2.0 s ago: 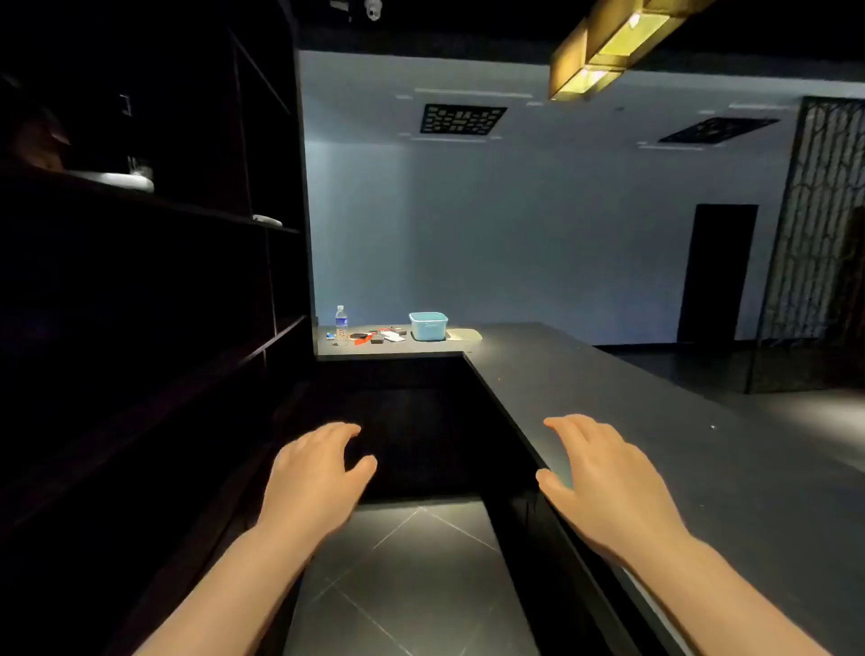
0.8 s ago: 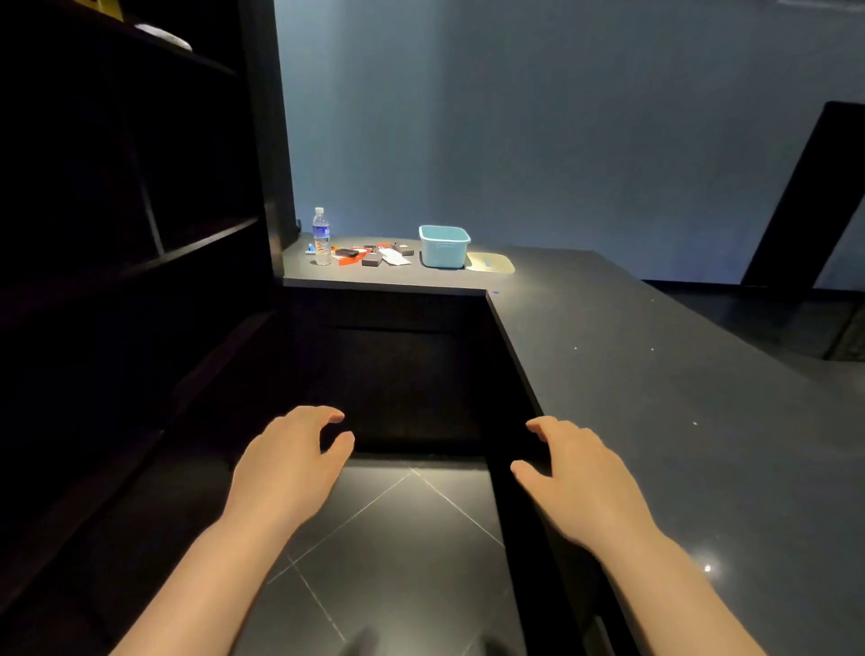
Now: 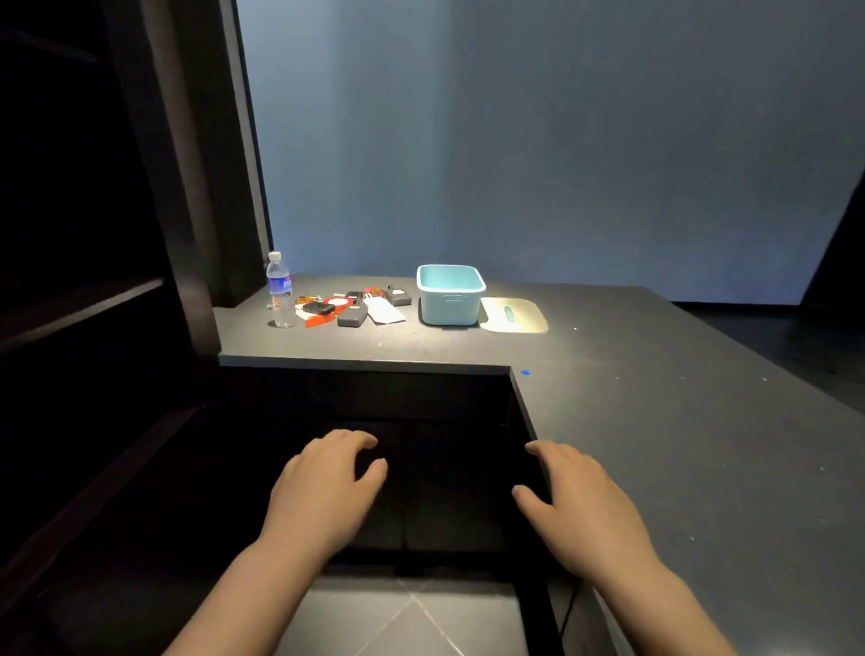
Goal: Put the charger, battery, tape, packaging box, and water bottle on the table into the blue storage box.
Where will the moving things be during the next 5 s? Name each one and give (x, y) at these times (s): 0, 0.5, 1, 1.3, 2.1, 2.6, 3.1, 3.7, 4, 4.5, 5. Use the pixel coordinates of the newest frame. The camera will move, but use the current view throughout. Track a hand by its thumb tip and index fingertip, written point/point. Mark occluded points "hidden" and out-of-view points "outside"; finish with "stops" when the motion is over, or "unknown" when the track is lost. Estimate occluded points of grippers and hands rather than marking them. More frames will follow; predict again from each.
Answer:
white power bank: (377, 306) (377, 306) (377, 306) (377, 306) (377, 306) (377, 306) (376, 303) (381, 273) (424, 261) (452, 292) (447, 305)
dark gray power bank with white label: (353, 315) (353, 315) (353, 315) (353, 315) (353, 315) (357, 313) (357, 318) (361, 295) (387, 273) (417, 269) (418, 271)
left hand: (386, 451)/(381, 427) (360, 340)/(356, 332) (392, 301)/(392, 297) (396, 290)/(394, 288) (387, 294)/(387, 292) (362, 304)/(357, 296) (367, 311)/(350, 298) (368, 288)/(355, 273) (392, 270)/(382, 252) (423, 265)/(412, 248) (424, 268)/(413, 251)
right hand: (516, 474)/(524, 430) (425, 348)/(432, 329) (439, 310)/(446, 298) (440, 287)/(444, 276) (423, 287)/(433, 298) (373, 289)/(375, 281) (369, 309)/(384, 303) (373, 282)/(389, 274) (416, 270)/(433, 260) (447, 296)/(459, 295) (448, 314)/(453, 306)

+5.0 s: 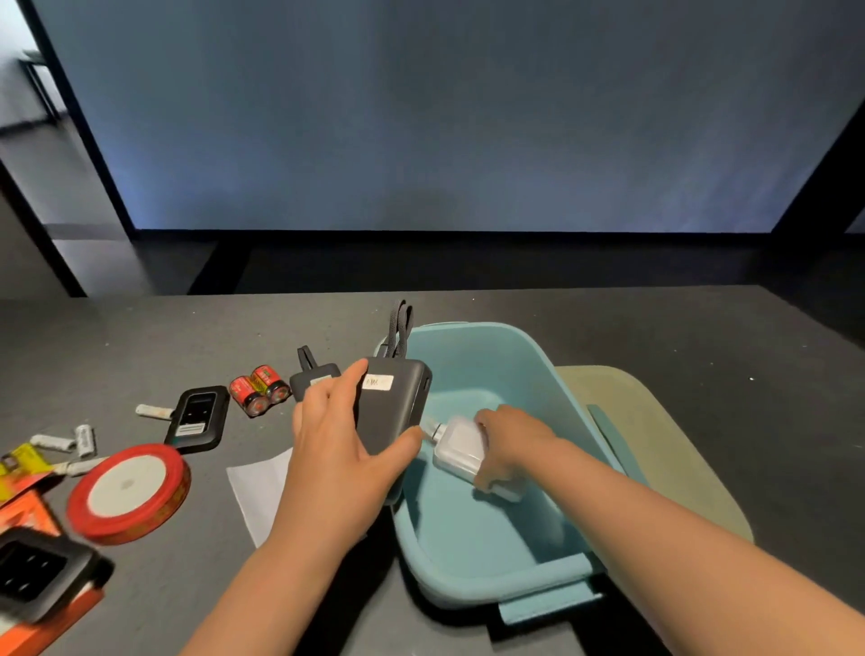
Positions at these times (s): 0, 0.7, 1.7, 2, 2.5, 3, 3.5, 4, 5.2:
white power bank: (469, 450) (477, 448) (467, 432) stops
dark gray power bank with white label: (391, 410) (392, 405) (460, 414) (455, 418) (460, 443) (484, 409) (480, 398) (485, 410) (485, 410)
dark gray power bank with orange sticker: (312, 384) (312, 384) (312, 384) (312, 384) (312, 384) (312, 384) (312, 384) (312, 384) (269, 356)
left hand: (418, 426)/(367, 346) (420, 422)/(372, 342) (480, 470)/(453, 353) (462, 476)/(439, 398) (468, 491)/(462, 401) (429, 455)/(393, 377) (425, 445)/(385, 376) (243, 512)/(220, 464) (243, 422)/(215, 377)
right hand: (481, 490)/(479, 435) (440, 446)/(502, 400) (470, 385)/(478, 375) (486, 391)/(536, 334) (481, 495)/(452, 411) (472, 431)/(508, 428) (466, 406)/(494, 375) (261, 481)/(266, 438) (213, 342)/(258, 353)

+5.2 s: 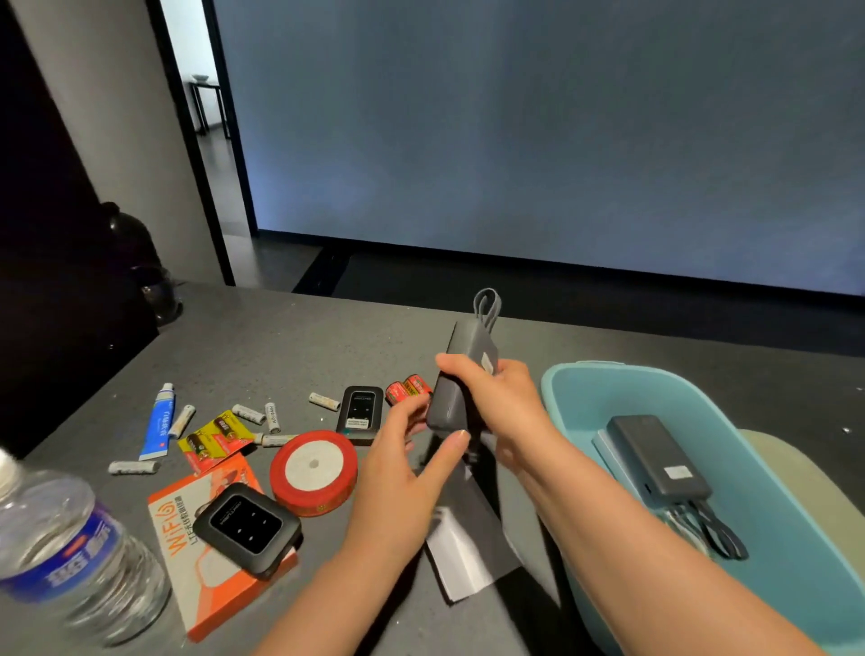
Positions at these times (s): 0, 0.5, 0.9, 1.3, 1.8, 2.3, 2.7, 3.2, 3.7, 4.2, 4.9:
dark gray power bank with orange sticker: (462, 375) (584, 464) (676, 464) (648, 446) (646, 433) (659, 433) stops
black portable WiFi device with white label: (359, 413) (359, 413) (359, 413) (359, 413) (359, 413) (359, 413) (358, 414) (356, 414) (512, 363) (589, 465) (599, 478)
black portable WiFi device: (247, 527) (247, 527) (247, 527) (247, 527) (247, 527) (247, 527) (262, 518) (265, 500) (379, 447) (520, 451) (609, 437)
left hand: (467, 436)/(440, 390) (563, 429)/(577, 439) (688, 428)/(668, 418) (614, 462)/(584, 405) (610, 487)/(576, 423) (343, 563)/(318, 507) (305, 538)/(234, 465) (310, 518)/(239, 449) (429, 479)/(358, 383) (583, 495)/(504, 383) (668, 498)/(610, 367)
right hand: (434, 356)/(452, 370) (627, 556)/(618, 419) (696, 512)/(695, 430) (643, 452)/(686, 454) (629, 435)/(658, 443) (399, 555)/(383, 531) (361, 448)/(357, 419) (350, 452)/(351, 393) (505, 412)/(496, 312) (610, 514)/(580, 434) (621, 441)/(607, 441)

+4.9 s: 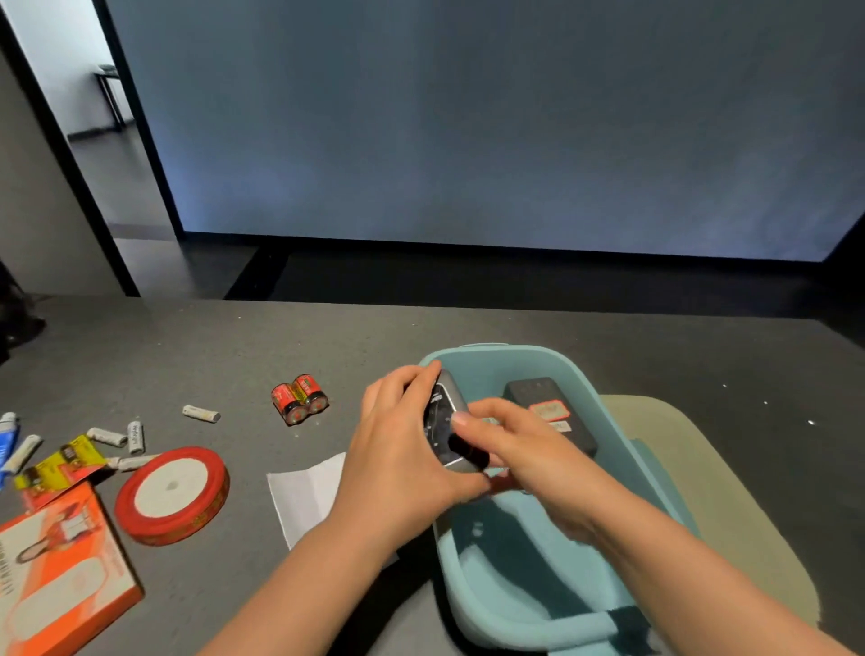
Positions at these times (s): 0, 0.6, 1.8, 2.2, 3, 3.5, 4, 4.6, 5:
black portable WiFi device: (450, 423) (459, 437) hidden hidden (453, 443) stops
red tape roll: (172, 492) (172, 492) (140, 501) (162, 490) (516, 425) hidden hidden (525, 469) (525, 469)
orange and white WiFi packaging box: (57, 571) (57, 571) (91, 556) (105, 545) (339, 426) (383, 431) (457, 408) (550, 498) (519, 510)
left hand: (497, 480)/(445, 352) (392, 492)/(391, 455) (118, 577)/(41, 543) (155, 557)/(78, 522) (391, 498)/(357, 412) (445, 498)/(411, 408) (537, 480)/(490, 391) (458, 507)/(444, 448) (472, 515)/(460, 462)
right hand: (452, 427)/(445, 429) (455, 449)/(466, 450) (169, 550)/(165, 463) (166, 549)/(184, 445) (519, 472)/(517, 372) (499, 440)/(475, 403) (501, 395)/(486, 398) (569, 467)/(547, 464) (539, 480)/(525, 483)

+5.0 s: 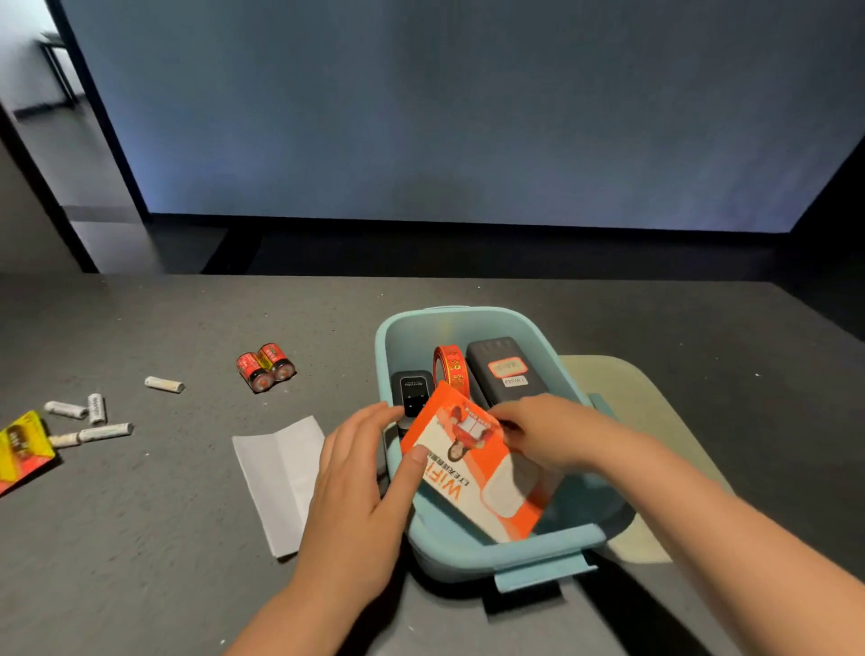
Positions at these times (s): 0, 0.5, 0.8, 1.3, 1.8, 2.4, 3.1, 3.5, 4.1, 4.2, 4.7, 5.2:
orange and white WiFi packaging box: (482, 463) (485, 500) (483, 503) (483, 502) (487, 496) (489, 493) (495, 499) (489, 504) (477, 494) (478, 494) (464, 482) (479, 501)
left hand: (420, 452)/(413, 409) (436, 460)/(429, 410) (430, 461)/(425, 414) (430, 463)/(426, 415) (434, 466)/(433, 419) (434, 469)/(437, 424) (436, 470)/(436, 423) (437, 471)/(437, 424) (435, 469)/(435, 423) (435, 470)/(435, 424) (424, 456)/(418, 404) (426, 465)/(418, 405)
right hand: (496, 429)/(484, 434) (472, 451)/(451, 451) (485, 506)/(443, 447) (475, 517)/(432, 448) (538, 508)/(502, 455) (490, 454)/(481, 456) (478, 471)/(455, 438) (527, 527)/(469, 459) (511, 527)/(441, 445) (511, 525)/(443, 445) (508, 528)/(440, 420) (505, 531)/(455, 446)

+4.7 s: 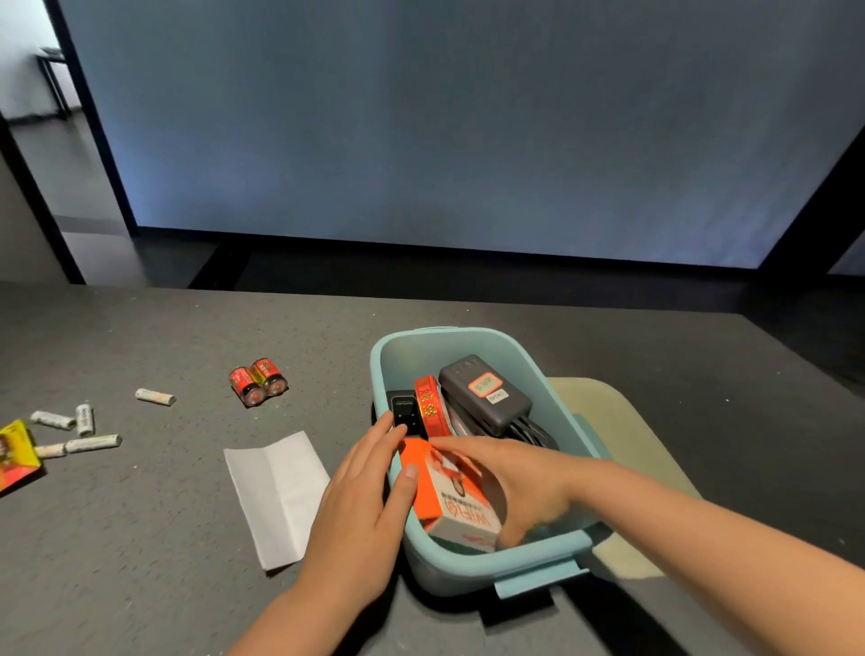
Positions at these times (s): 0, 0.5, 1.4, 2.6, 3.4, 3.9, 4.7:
orange and white WiFi packaging box: (453, 494) (465, 514) stops
pair of large red batteries: (258, 381) (258, 381) (258, 381) (239, 372) (495, 370) (492, 358) (492, 358)
yellow battery pack: (16, 454) (16, 454) (16, 454) (42, 445) (391, 411) (418, 413) (405, 392)
small white battery: (50, 450) (50, 450) (50, 450) (50, 450) (50, 450) (50, 450) (53, 517)
left hand: (417, 466)/(410, 417) (418, 474)/(410, 419) (142, 508)/(147, 497) (49, 446)/(42, 416) (409, 400)/(400, 368) (458, 420)/(417, 368) (126, 576)/(114, 521)
right hand: (493, 540)/(430, 434) (490, 544)/(443, 461) (212, 472)/(195, 459) (217, 397)/(244, 358) (481, 388)/(491, 333) (455, 360)/(456, 374) (400, 360)/(416, 374)

